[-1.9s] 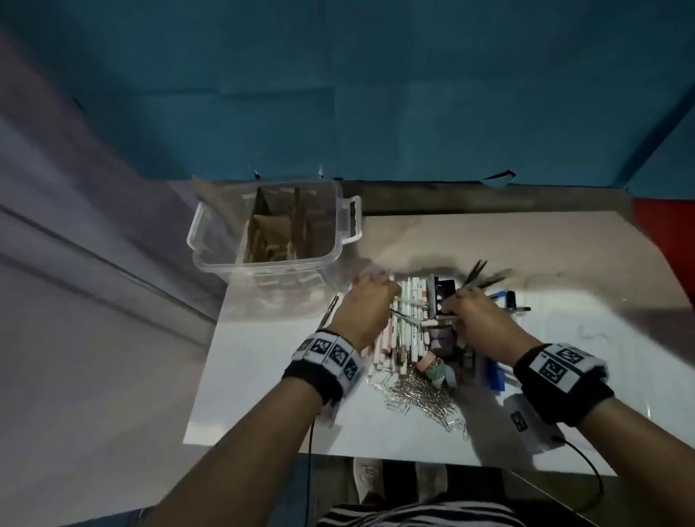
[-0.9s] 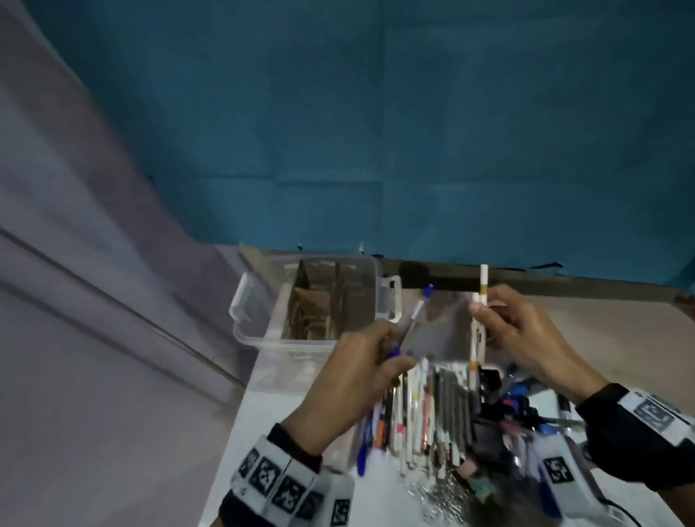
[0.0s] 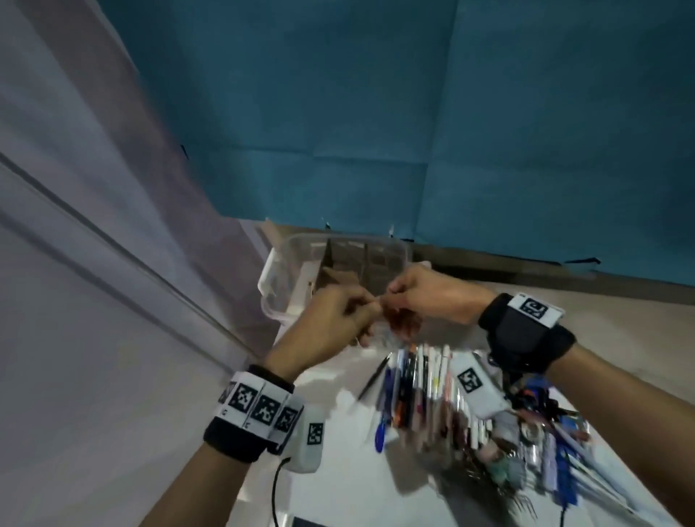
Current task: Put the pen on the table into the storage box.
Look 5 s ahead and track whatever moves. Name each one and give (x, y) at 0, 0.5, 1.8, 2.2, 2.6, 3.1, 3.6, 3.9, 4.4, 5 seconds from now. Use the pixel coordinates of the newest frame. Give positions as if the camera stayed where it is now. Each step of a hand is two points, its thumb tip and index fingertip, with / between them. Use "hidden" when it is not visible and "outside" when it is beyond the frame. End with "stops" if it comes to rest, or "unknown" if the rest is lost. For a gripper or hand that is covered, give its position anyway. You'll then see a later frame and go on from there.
slim black pen: (374, 378) (374, 378) (358, 380) (374, 382) (392, 372) (307, 269) (305, 301) stops
light blue and black pens: hidden hidden hidden hidden (447, 372) (358, 301) (308, 301) stops
blue ballpoint pen: (383, 413) (383, 413) (383, 413) (383, 413) (383, 413) (383, 413) (383, 413) (383, 413) (380, 390) (381, 377)
left hand: (376, 305)/(379, 316) (379, 395)/(373, 377) (366, 399)/(359, 397) (384, 398)/(370, 395) (394, 388)/(387, 389) (312, 293)/(311, 282) (283, 268)/(292, 269) (354, 346)/(348, 355) (380, 388)/(371, 386) (385, 380)/(373, 375)
right hand: (377, 302)/(388, 321) (403, 369)/(408, 356) (393, 374)/(405, 381) (399, 377)/(411, 380) (445, 367)/(445, 374) (349, 293)/(357, 305) (293, 239)/(317, 245) (370, 275)/(383, 293) (409, 370)/(416, 369) (394, 385)/(405, 384)

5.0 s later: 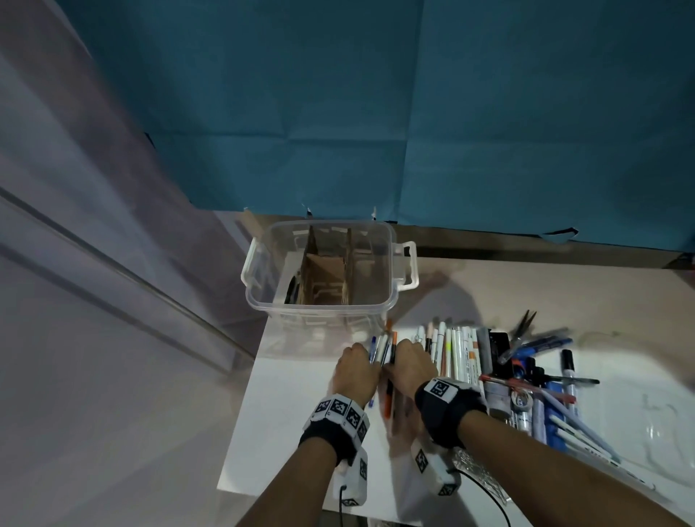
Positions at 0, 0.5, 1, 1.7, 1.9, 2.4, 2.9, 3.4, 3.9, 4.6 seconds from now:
blue ballpoint pen: (372, 359) (365, 354) (361, 353) (367, 351) (362, 346) (348, 330) (331, 311) (308, 298) (290, 288) (290, 288)
white pen with orange ends: hidden (378, 369) (378, 369) (380, 367) (382, 350) (379, 362) (355, 327) hidden hidden hidden
black and orange pen: (389, 380) (389, 380) (384, 381) (392, 387) (392, 392) (399, 388) (454, 350) (270, 283) hidden hidden
left hand: (377, 361)/(365, 358) (372, 363)/(366, 364) (356, 365)/(357, 363) (373, 368)/(363, 361) (379, 364)/(368, 366) (377, 378)/(374, 380) (348, 338)/(343, 351) (271, 260)/(269, 264) (266, 249)/(268, 254) (394, 363)/(381, 362)
right hand: (387, 365)/(396, 363) (397, 341)/(403, 350) (389, 335)/(395, 352) (398, 358)/(400, 352) (392, 356)/(391, 350) (393, 365)/(401, 359) (432, 321)/(436, 329) (293, 242)/(295, 256) (302, 240)/(306, 248) (414, 354)/(417, 352)

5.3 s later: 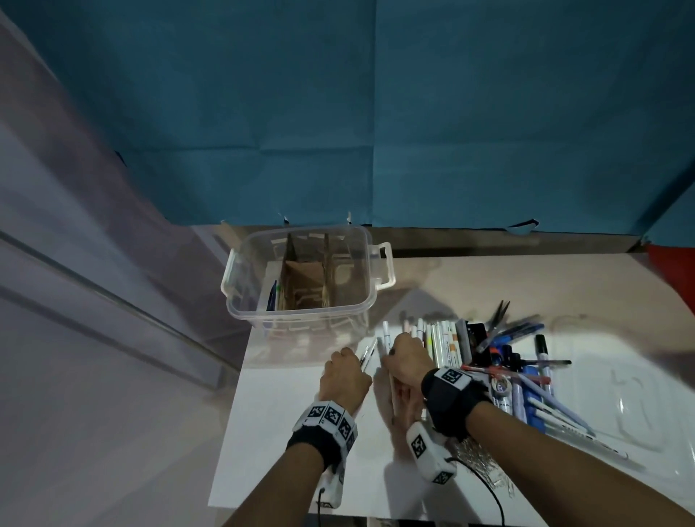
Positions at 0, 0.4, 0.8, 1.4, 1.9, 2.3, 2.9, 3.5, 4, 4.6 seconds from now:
white pens with dark tips: (367, 356) (363, 361) (346, 299) (262, 295) hidden hidden hidden hidden hidden hidden
white and clear pens: (389, 350) (378, 359) (432, 287) (277, 278) hidden hidden hidden hidden hidden hidden
white pens with pink and yellow marks: hidden hidden (347, 388) (347, 388) (347, 388) (348, 366) (366, 347) (359, 362) (318, 302) (191, 258)
black pen with pink ends: hidden hidden (391, 374) (391, 374) (391, 374) (390, 359) (421, 336) (374, 366) (438, 289) (259, 274)
left hand: (363, 373)/(351, 361) (359, 377)/(350, 375) (346, 306)/(352, 299) (242, 263)/(242, 253) (319, 368)/(306, 369) (344, 366)/(341, 358) (365, 362)/(358, 355) (358, 377)/(367, 370) (361, 313)/(365, 298) (236, 259)/(248, 254)
right hand: (386, 357)/(393, 356) (376, 372)/(384, 365) (429, 275)/(428, 285) (270, 253)/(279, 266) (369, 362)/(386, 370) (393, 356)/(394, 350) (419, 343)/(420, 334) (379, 373)/(385, 367) (427, 283)/(426, 289) (263, 249)/(275, 256)

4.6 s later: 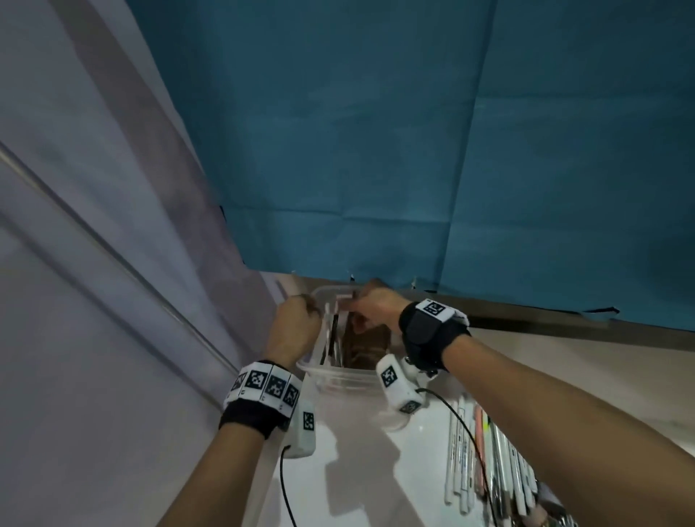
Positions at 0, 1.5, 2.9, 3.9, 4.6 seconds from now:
pair of white pens: (453, 456) (431, 425) (319, 338) hidden hidden
pair of white markers: (467, 462) (480, 441) (371, 330) hidden hidden
coral and white pens: (479, 451) (479, 451) (479, 451) (479, 451) (455, 430)
white pens with neon bands: hidden hidden (483, 457) (483, 457) (472, 430)
left hand: (311, 314)/(320, 310) (425, 446)/(419, 450) (329, 336)/(323, 333) (439, 375)/(431, 389) (450, 438)/(435, 426)
right hand: (337, 308)/(348, 317) (469, 414)/(481, 428) (361, 325)/(374, 333) (452, 316)/(458, 336) (470, 439)/(470, 442)

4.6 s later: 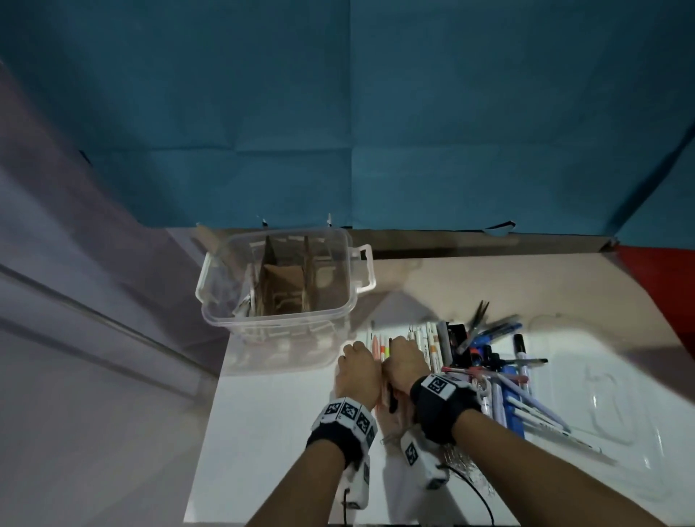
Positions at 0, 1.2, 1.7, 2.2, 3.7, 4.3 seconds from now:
coral and white pens: (376, 353) (353, 366) (314, 279) (248, 288) stops
white pens with neon bands: (387, 350) (382, 352) (353, 267) hidden hidden hidden
black and clear pen: hidden (383, 384) (383, 384) (383, 384) (371, 356) (366, 364)
white and grey pens: hidden hidden (395, 383) (395, 383) (399, 362) (393, 361)
left hand: (374, 361)/(361, 353) (350, 366)/(350, 367) (308, 293)/(316, 284) (227, 268)/(229, 263) (375, 366)/(364, 368) (368, 382)/(363, 378)
right hand: (392, 358)/(391, 360) (382, 359)/(388, 362) (356, 271)/(356, 279) (255, 268)/(263, 278) (394, 361)/(405, 362) (394, 369)/(397, 366)

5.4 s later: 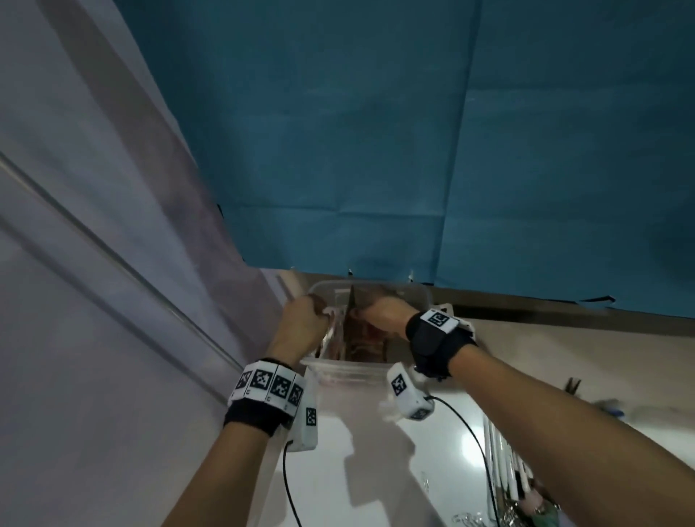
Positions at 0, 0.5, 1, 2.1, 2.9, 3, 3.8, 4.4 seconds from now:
white pens: hidden (498, 454) (482, 425) (462, 421) (353, 331) (324, 326) hidden hidden
pink and white pens: hidden (515, 460) (501, 416) (487, 417) (401, 317) (366, 312) hidden hidden
white pen with orange marks: hidden hidden hidden hidden (493, 450) (493, 450) (493, 450) (483, 428)
black and white pens: hidden hidden hidden hidden (512, 451) (512, 451) (512, 451) (503, 436)
left hand: (326, 316)/(328, 317) (479, 423)/(472, 431) (475, 443)/(468, 432) (467, 431)/(454, 429) (363, 323)/(369, 316) (338, 323)/(340, 315) (467, 371)/(476, 378) (487, 446)/(471, 435)
right hand: (352, 312)/(358, 324) (491, 394)/(494, 397) (499, 435)/(496, 426) (485, 431)/(483, 427) (392, 314)/(391, 316) (358, 310)/(361, 314) (472, 355)/(479, 371) (496, 442)/(501, 436)

